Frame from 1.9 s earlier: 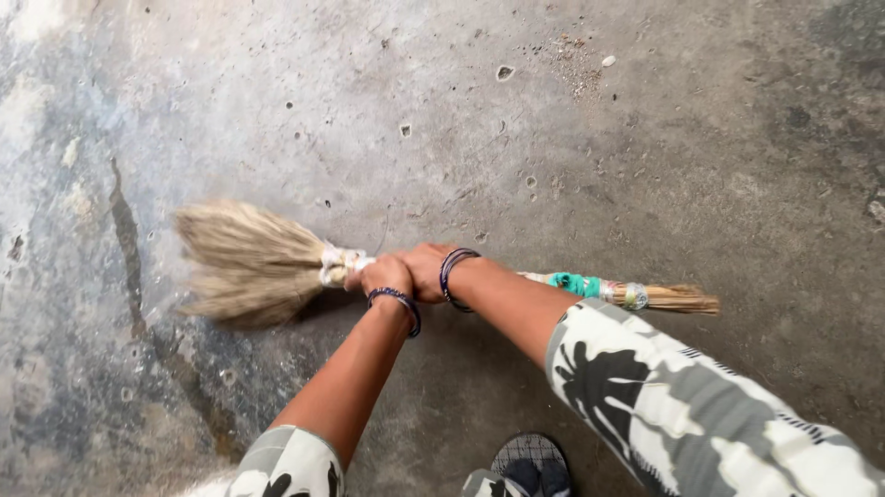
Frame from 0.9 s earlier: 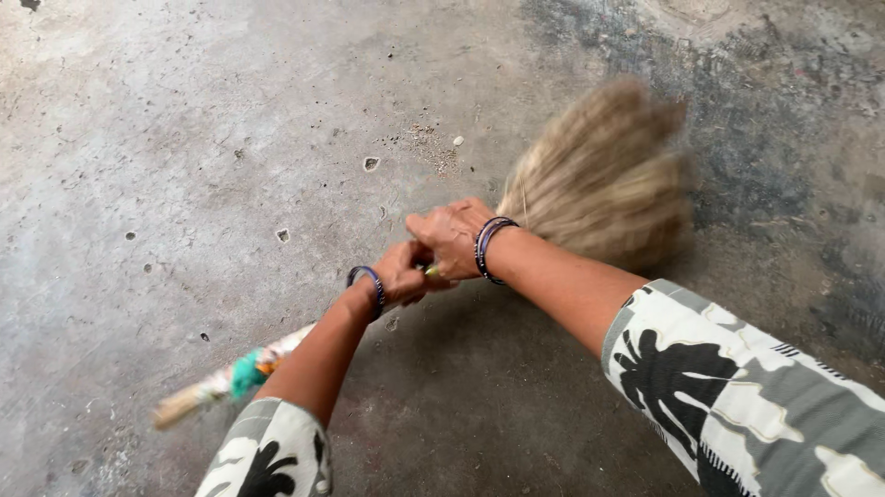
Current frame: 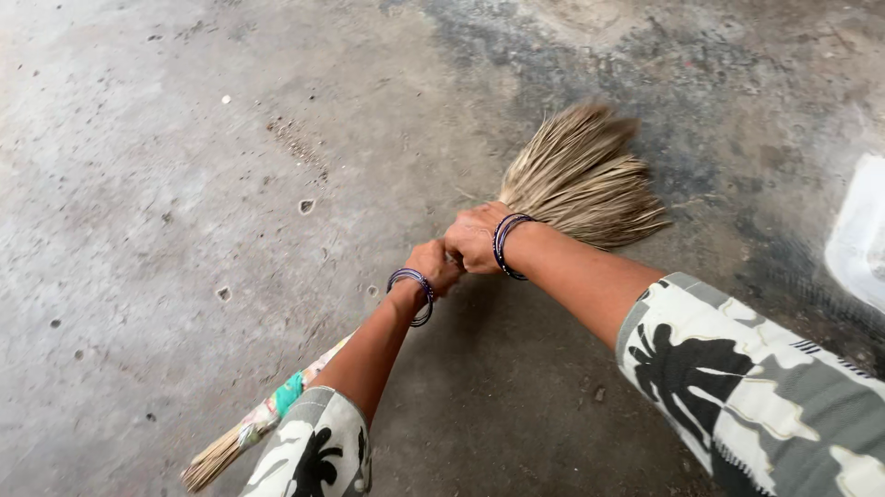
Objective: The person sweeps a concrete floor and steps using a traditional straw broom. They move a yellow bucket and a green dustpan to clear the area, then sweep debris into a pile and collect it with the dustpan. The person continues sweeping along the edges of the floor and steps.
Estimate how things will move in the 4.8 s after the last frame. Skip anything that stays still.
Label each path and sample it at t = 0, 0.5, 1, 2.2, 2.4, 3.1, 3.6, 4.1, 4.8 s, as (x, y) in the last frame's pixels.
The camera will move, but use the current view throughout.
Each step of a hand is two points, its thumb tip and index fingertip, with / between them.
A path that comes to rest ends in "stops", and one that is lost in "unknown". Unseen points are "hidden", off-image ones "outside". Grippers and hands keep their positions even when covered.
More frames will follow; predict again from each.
straw broom: (509, 204) (575, 139) (574, 153) (783, 115) (787, 143) (632, 34) (600, 37) (870, 74) (808, 45)
left hand: (463, 264)/(456, 262) (580, 169)/(556, 146) (578, 174)/(556, 157) (762, 149)/(759, 121) (788, 156)/(771, 143) (644, 75)/(608, 52) (630, 73)/(585, 57) (724, 95)/(715, 69) (647, 94)/(653, 69)
right hand: (475, 254)/(466, 256) (602, 195)/(595, 181) (693, 186)/(685, 180) (773, 126)/(803, 122) (784, 151)/(787, 172) (636, 134)/(634, 116) (644, 108)/(646, 76) (827, 147)/(872, 131) (794, 99)/(826, 75)

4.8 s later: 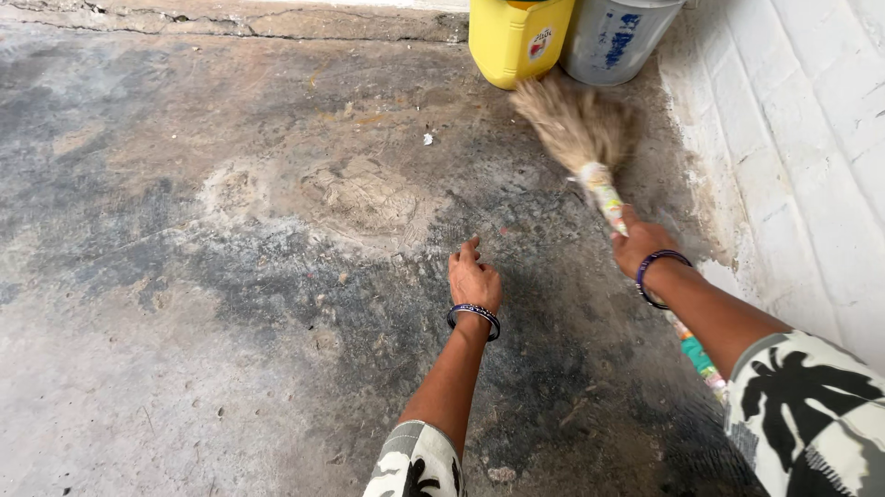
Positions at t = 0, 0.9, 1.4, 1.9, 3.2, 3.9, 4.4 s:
straw broom: (597, 179) (375, 242) (397, 290) (306, 354) (178, 413) (254, 321) (283, 277)
left hand: (480, 270)/(475, 241) (408, 251)/(388, 258) (399, 310)/(386, 305) (317, 387)/(311, 391) (200, 446)/(191, 456) (268, 349)/(260, 361) (296, 286)/(286, 306)
right hand: (612, 233)/(626, 200) (432, 293)/(424, 270) (417, 338)/(413, 330) (305, 354)/(300, 347) (211, 477)/(213, 466) (311, 381)/(310, 378) (410, 221)/(396, 216)

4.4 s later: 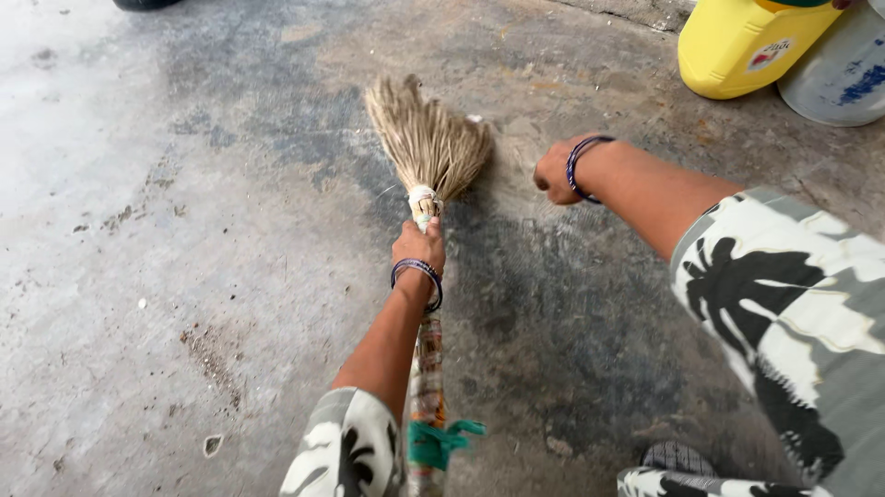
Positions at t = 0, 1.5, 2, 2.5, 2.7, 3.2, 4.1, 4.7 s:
straw broom: (425, 204) (628, 156) stops
green dustpan: (802, 3) (802, 3) (802, 3) (802, 3) outside outside outside outside
yellow plastic bucket: (747, 44) (747, 44) (747, 44) (747, 44) (747, 44) (765, 29) (718, 33) (716, 27)
maroon dustpan: hidden outside outside outside outside outside outside (859, 27)
left hand: (435, 216)/(418, 230) (601, 114)/(609, 105) (645, 103)/(663, 84) (589, 73)/(599, 56) (607, 59)/(612, 44) (690, 60)/(690, 21) (728, 46)/(715, 46) (732, 31)/(717, 29)
right hand: (556, 195)/(541, 187) (672, 165)/(668, 139) (728, 128)/(724, 113) (722, 32)/(734, 3) (747, 15)/outside outside outside outside

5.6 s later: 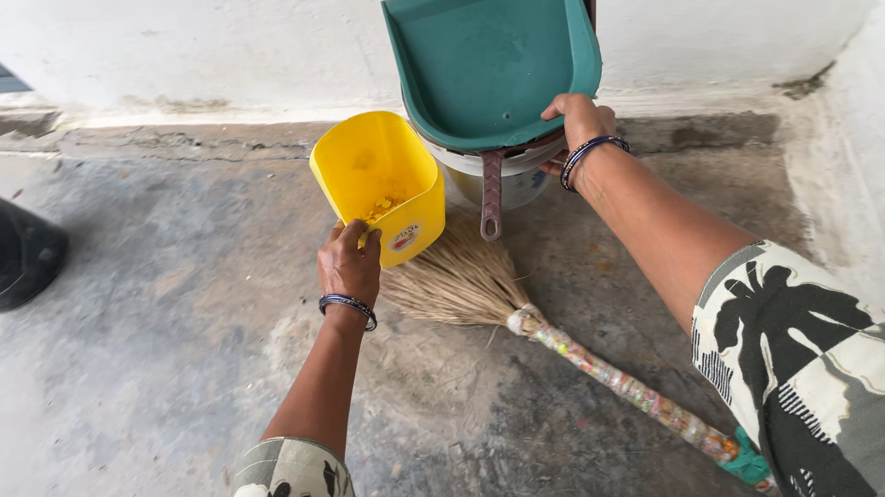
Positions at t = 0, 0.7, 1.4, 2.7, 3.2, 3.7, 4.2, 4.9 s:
straw broom: (530, 323) (530, 323) (530, 323) (518, 320) (612, 241) (742, 223) (767, 190) (533, 191)
green dustpan: (491, 66) (203, 206) stops
yellow plastic bucket: (378, 186) (185, 362) stops
white paint bucket: (491, 168) (256, 309) (256, 287) stops
maroon dustpan: (491, 155) (238, 292) (218, 235) stops
left hand: (375, 233)/(369, 228) (174, 410)/(166, 410) (170, 370)/(142, 341) (564, 313)/(562, 310) (610, 276)/(597, 237) (574, 275)/(572, 241) (524, 275)/(524, 243) (474, 280)/(468, 253)
right hand: (548, 111)/(558, 117) (254, 263)/(270, 263) (274, 281)/(300, 267) (603, 390)/(605, 349) (684, 333)/(702, 314) (733, 284)/(751, 268) (752, 266)/(790, 242) (566, 261)/(574, 226)

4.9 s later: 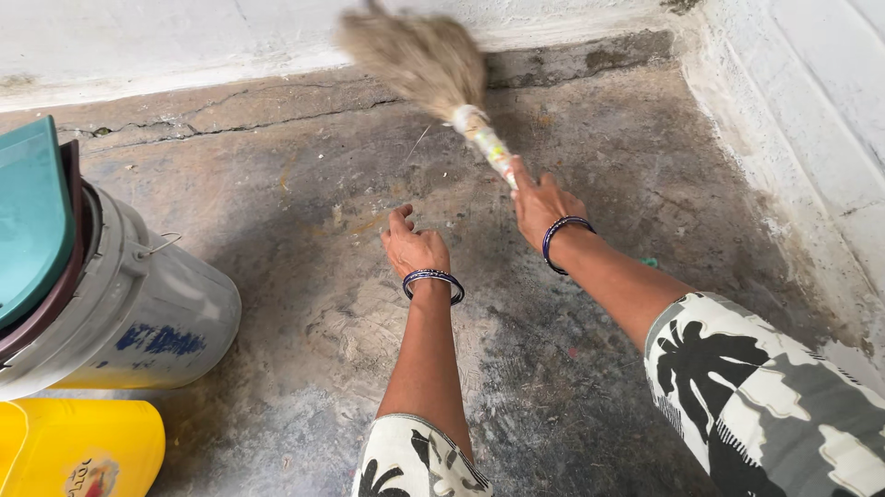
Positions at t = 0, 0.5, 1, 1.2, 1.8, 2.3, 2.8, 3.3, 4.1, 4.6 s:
straw broom: (472, 124) (406, 167) (569, 237) (431, 223) (447, 270) (349, 266) (311, 307) stops
green dustpan: (28, 214) (28, 214) (28, 214) (28, 214) (28, 214) (28, 214) (28, 214) (28, 214) (42, 199) (17, 139)
yellow plastic bucket: (76, 449) (76, 449) (76, 449) (76, 449) (76, 449) (76, 449) (76, 449) (76, 449) (79, 408) outside
white paint bucket: (135, 304) (135, 304) (135, 304) (135, 304) (135, 304) (135, 304) (135, 304) (135, 304) (168, 313) (144, 277)
maroon dustpan: (66, 262) (66, 262) (66, 262) (66, 262) (66, 262) (66, 262) (66, 262) (66, 262) (100, 291) (81, 256)
left hand: (420, 240)/(407, 212) (457, 207)/(423, 200) (548, 263)/(532, 256) (445, 251)/(433, 254) (435, 305)/(421, 295) (363, 304)/(349, 311) (271, 298)/(266, 293) outside (68, 485)/outside (19, 479)/outside
right hand: (516, 197)/(516, 159) (489, 221)/(485, 218) (572, 291)/(569, 291) (507, 278)/(495, 265) (475, 285)/(467, 280) (393, 283)/(389, 276) (281, 291)/(298, 286) (64, 292)/(150, 275) (74, 276)/(114, 272) (71, 225)/(106, 231)

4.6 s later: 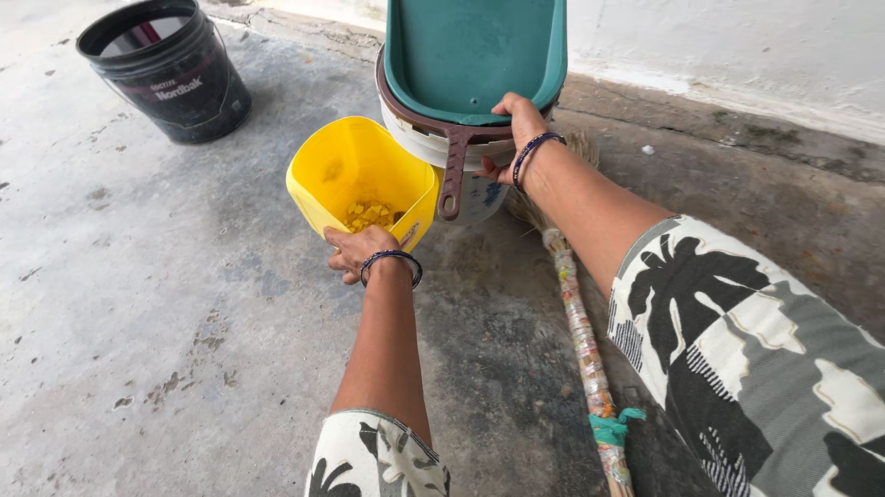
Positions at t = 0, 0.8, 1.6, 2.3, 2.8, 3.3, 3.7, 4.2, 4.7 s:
straw broom: (556, 242) (556, 242) (556, 242) (556, 242) (556, 242) (556, 242) (559, 230) (673, 179) (522, 153)
green dustpan: (474, 48) outside outside outside outside hidden hidden hidden hidden
yellow plastic bucket: (362, 186) (665, 138) (841, 153) (856, 151) stops
white paint bucket: (463, 166) (793, 156) outside outside outside outside outside outside hidden
maroon dustpan: (459, 131) outside outside outside outside hidden hidden hidden hidden
left hand: (372, 236)/(330, 231) (650, 155)/(621, 138) (796, 156)/(792, 136) (744, 181)/(710, 167) (594, 220)/(577, 213) (505, 267)/(495, 256) (521, 275)/(514, 261) (529, 263)/(532, 249) (482, 254)/(487, 240)
right hand: (495, 107)/(491, 122) outside outside outside (737, 201)/(727, 206) (525, 311)/(560, 288) (560, 303)/(580, 278) (662, 238)/(691, 216) (562, 212)/(564, 180)

